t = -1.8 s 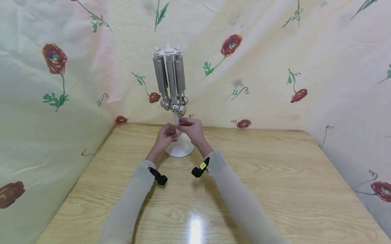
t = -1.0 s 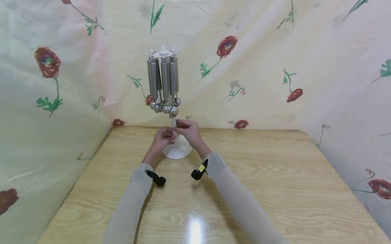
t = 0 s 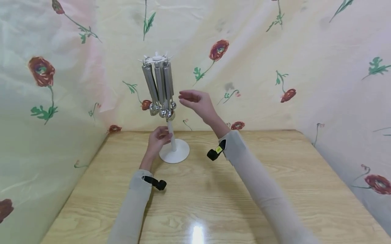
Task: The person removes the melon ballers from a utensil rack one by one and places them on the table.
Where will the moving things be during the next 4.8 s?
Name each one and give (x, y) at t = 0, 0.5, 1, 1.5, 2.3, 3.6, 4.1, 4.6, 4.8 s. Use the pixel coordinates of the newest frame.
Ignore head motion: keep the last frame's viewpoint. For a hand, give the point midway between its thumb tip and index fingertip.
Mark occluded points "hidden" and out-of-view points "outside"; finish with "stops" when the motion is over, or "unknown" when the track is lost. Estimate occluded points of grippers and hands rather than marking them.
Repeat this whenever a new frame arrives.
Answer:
small steel melon baller: hidden hidden (170, 83) (172, 84) (177, 81) (202, 118) (203, 135) (199, 145) (199, 146)
right hand: (186, 96) (184, 85) (178, 83) (177, 82) (182, 78) (208, 116) (209, 133) (204, 140) (204, 141)

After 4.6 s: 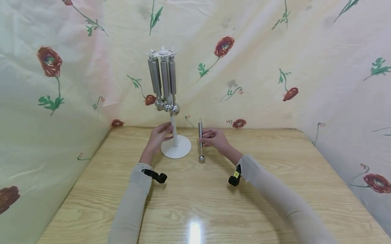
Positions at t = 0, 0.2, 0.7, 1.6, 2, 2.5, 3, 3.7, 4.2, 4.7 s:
right hand: (207, 137) (207, 137) (208, 139) (208, 141) (207, 141) (208, 140) (209, 137) (198, 102) (188, 87) (183, 83)

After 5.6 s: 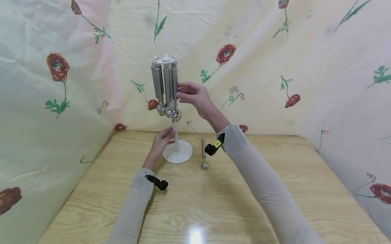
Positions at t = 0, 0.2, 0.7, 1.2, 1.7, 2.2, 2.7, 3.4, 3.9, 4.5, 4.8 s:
large steel melon baller: (175, 91) (175, 91) (175, 91) (180, 90) (190, 92) (207, 112) (214, 125) (214, 138) (213, 146) (212, 151) (212, 153)
right hand: (183, 90) (181, 91) (181, 90) (185, 89) (196, 92) (211, 111) (219, 124) (219, 136) (218, 141) (217, 145) (217, 146)

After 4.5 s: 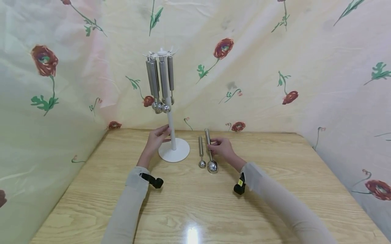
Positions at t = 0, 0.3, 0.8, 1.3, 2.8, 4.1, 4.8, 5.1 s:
right hand: (215, 143) (214, 145) (213, 144) (213, 144) (200, 113) (173, 89) (169, 92) (169, 91)

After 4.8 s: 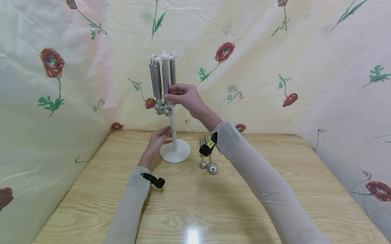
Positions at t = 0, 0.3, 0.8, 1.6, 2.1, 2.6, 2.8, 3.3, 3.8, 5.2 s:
medium steel melon baller: (166, 87) (166, 87) (167, 85) (192, 106) (210, 120) (220, 134) (220, 138) (219, 147) (220, 151) (217, 152)
right hand: (171, 93) (171, 92) (172, 90) (197, 111) (215, 123) (225, 136) (225, 140) (225, 146) (226, 149) (222, 150)

